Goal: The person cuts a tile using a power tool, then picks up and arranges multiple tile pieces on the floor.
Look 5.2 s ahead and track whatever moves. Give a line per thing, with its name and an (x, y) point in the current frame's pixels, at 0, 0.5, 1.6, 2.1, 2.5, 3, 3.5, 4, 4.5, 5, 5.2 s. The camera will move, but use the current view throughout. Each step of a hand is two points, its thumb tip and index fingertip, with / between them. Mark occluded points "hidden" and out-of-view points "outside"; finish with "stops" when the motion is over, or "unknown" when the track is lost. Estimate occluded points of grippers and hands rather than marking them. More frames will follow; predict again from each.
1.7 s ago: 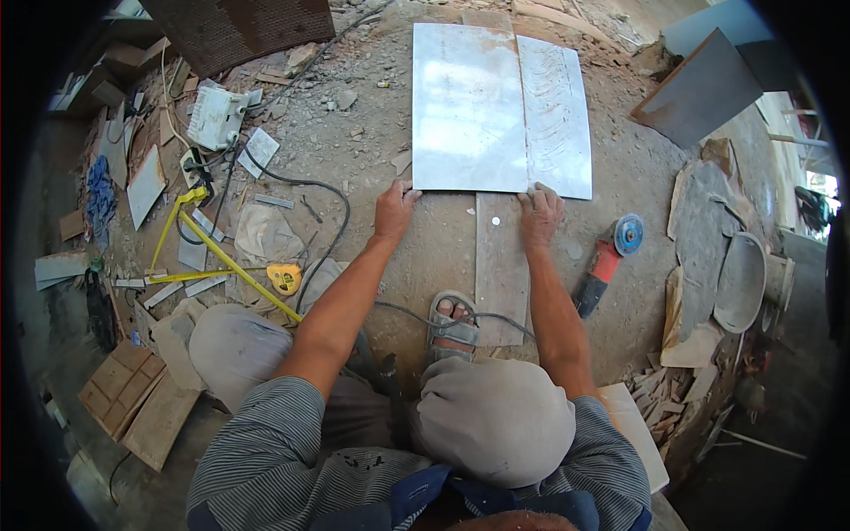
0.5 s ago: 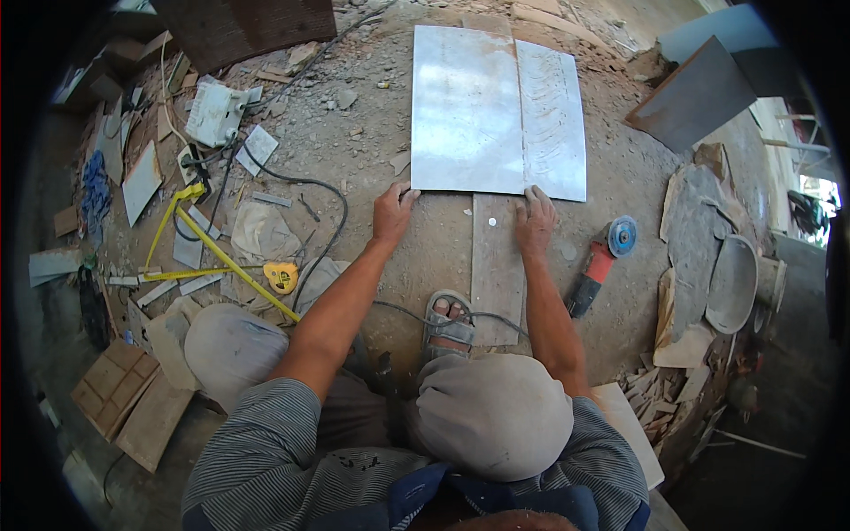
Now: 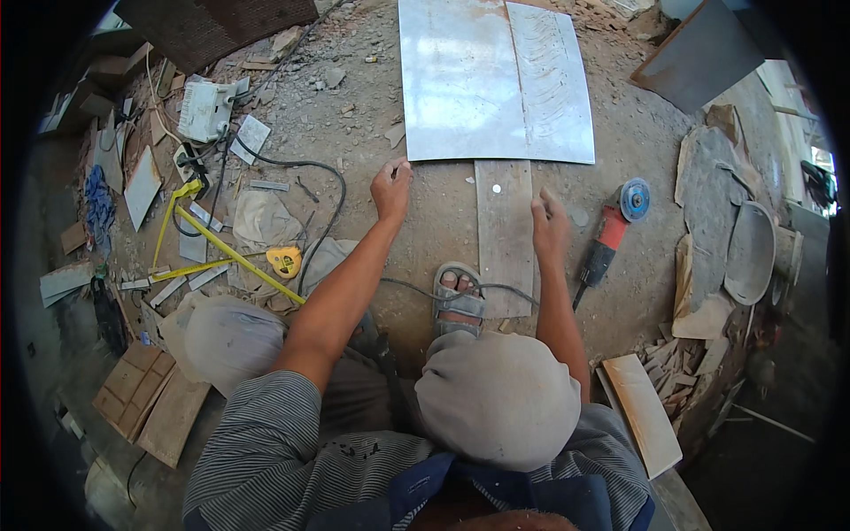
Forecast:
red angle grinder with blue disc: (612, 231) (612, 231) (612, 231) (612, 231) (612, 231) (611, 224) (517, 190) (524, 149) (504, 170) (480, 160) (483, 164)
left hand: (405, 164)/(403, 161) (407, 163)/(405, 162) (450, 179)/(448, 184) (574, 402)/(613, 376) (535, 371)/(560, 362) (531, 268)/(521, 265) (528, 213)/(523, 187) (530, 150)/(517, 134) (474, 135)/(520, 159) (447, 131)/(494, 149) (449, 129)/(495, 148)
right hand: (534, 202)/(541, 190) (525, 157)/(529, 154) (561, 254)/(525, 238) (561, 338)/(553, 295) (602, 260)/(636, 258) (584, 257)/(613, 257) (512, 269)/(523, 224) (500, 209)/(502, 159) (486, 226)/(490, 171) (464, 222)/(469, 167) (464, 220)/(471, 171)

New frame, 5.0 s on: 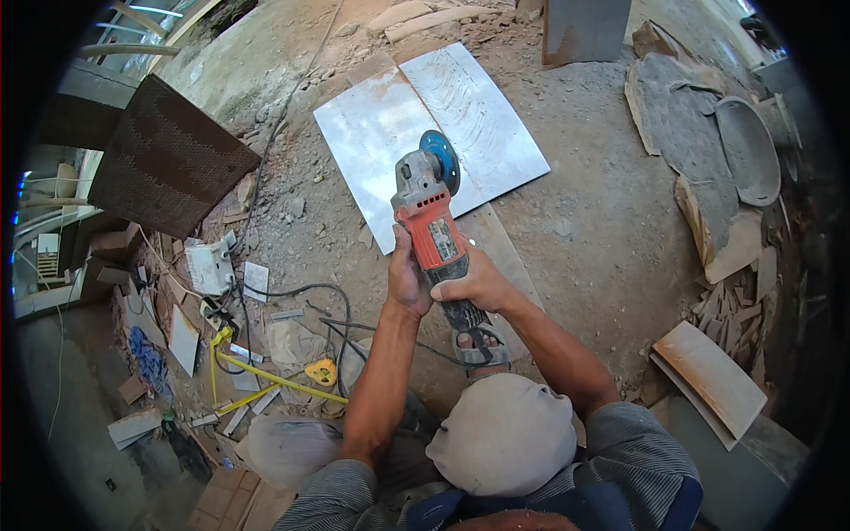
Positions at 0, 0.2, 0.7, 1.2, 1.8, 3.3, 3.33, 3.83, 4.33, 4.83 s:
red angle grinder with blue disc: (433, 232) (437, 234) (444, 231) (447, 219) (419, 98) (390, 88) (391, 87) (393, 88) (403, 96) (408, 105)
left hand: (391, 224)/(441, 216) (390, 223)/(442, 214) (405, 213)/(451, 209) (412, 198)/(461, 202) (418, 184)/(397, 136) unknown
right hand: (437, 295)/(428, 241) (437, 293)/(432, 244) (447, 290)/(441, 244) (452, 269)/(450, 231) (415, 135)/(420, 130) (386, 114)/(393, 110) (385, 114)/(393, 110) (387, 117)/(396, 116) (398, 125)/(404, 127) (407, 139)/(410, 136)

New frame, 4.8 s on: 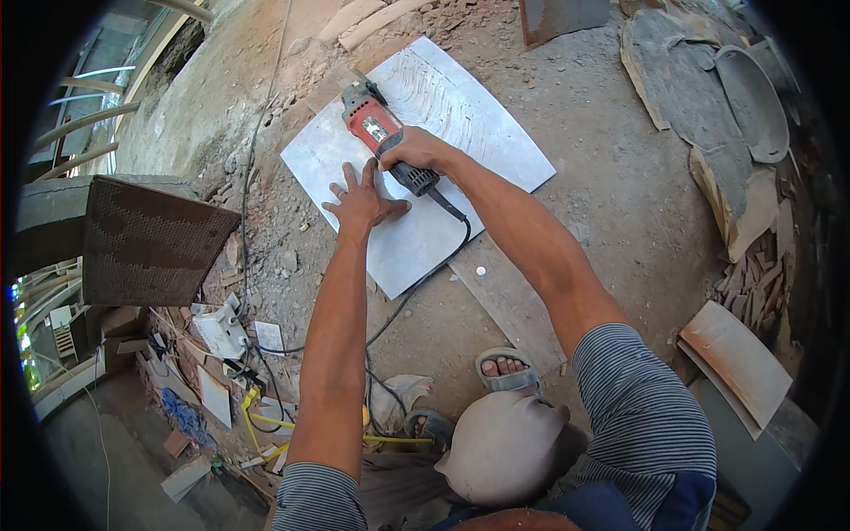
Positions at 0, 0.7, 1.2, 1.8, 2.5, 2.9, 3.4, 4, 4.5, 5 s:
red angle grinder with blue disc: (379, 130) (394, 150) (409, 168) (425, 185) (446, 210) (454, 221) (467, 237) (482, 256) (499, 274) (445, 185)
right hand: (387, 167)/(390, 160) (402, 189)/(406, 181) (417, 207)/(420, 189) (434, 228)/(436, 206) (455, 253)/(460, 225) (464, 265)/(469, 233) (476, 282)/(477, 245) (491, 299)/(493, 264) (507, 318)/(507, 283) (457, 233)/(454, 201)

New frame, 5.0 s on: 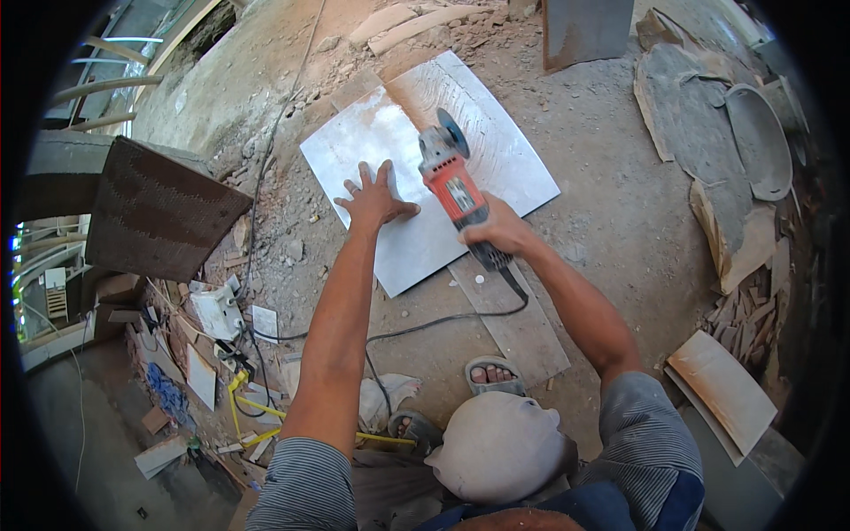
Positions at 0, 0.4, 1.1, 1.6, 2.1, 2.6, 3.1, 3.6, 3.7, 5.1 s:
red angle grinder with blue disc: (457, 192) (389, 113) (382, 115) (387, 116) (412, 152) (382, 111) (415, 153) (433, 180) (426, 171) (447, 203)
right hand: (464, 239)/(464, 209) (389, 146)/(396, 135) (382, 147)/(391, 142) (386, 149)/(395, 146) (418, 186)/(423, 178) (381, 143)/(389, 138) (421, 193)/(422, 179) (439, 220)/(441, 194) (431, 210)/(432, 190) (452, 243)/(454, 216)

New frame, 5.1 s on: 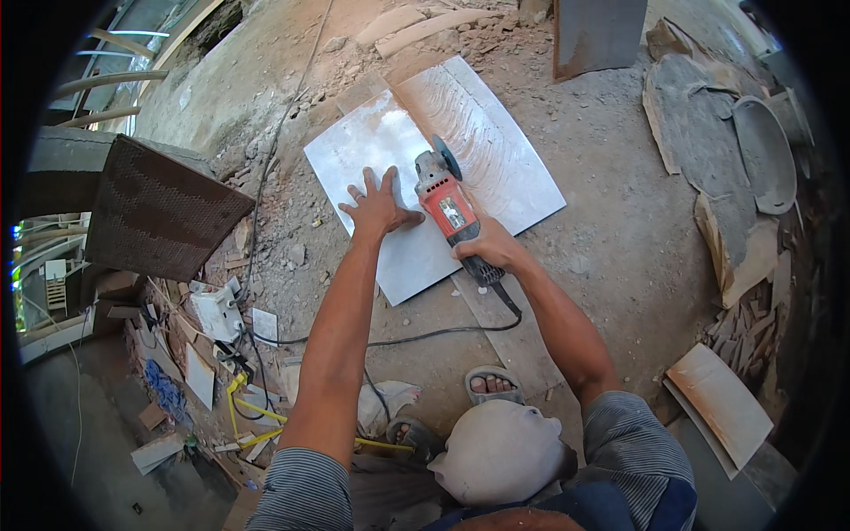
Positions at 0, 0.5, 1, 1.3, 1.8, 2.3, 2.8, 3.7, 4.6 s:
red angle grinder with blue disc: (452, 212) (419, 155) (457, 219) (476, 249) (437, 184) (473, 245) (465, 234) (490, 274) (496, 280)
right hand: (456, 254)/(459, 226) (420, 190)/(424, 180) (461, 262)/(464, 230) (479, 290)/(482, 259) (441, 227)/(443, 204) (479, 285)/(481, 257) (470, 277)/(471, 247) (496, 317)/(494, 286) (501, 321)/(502, 290)

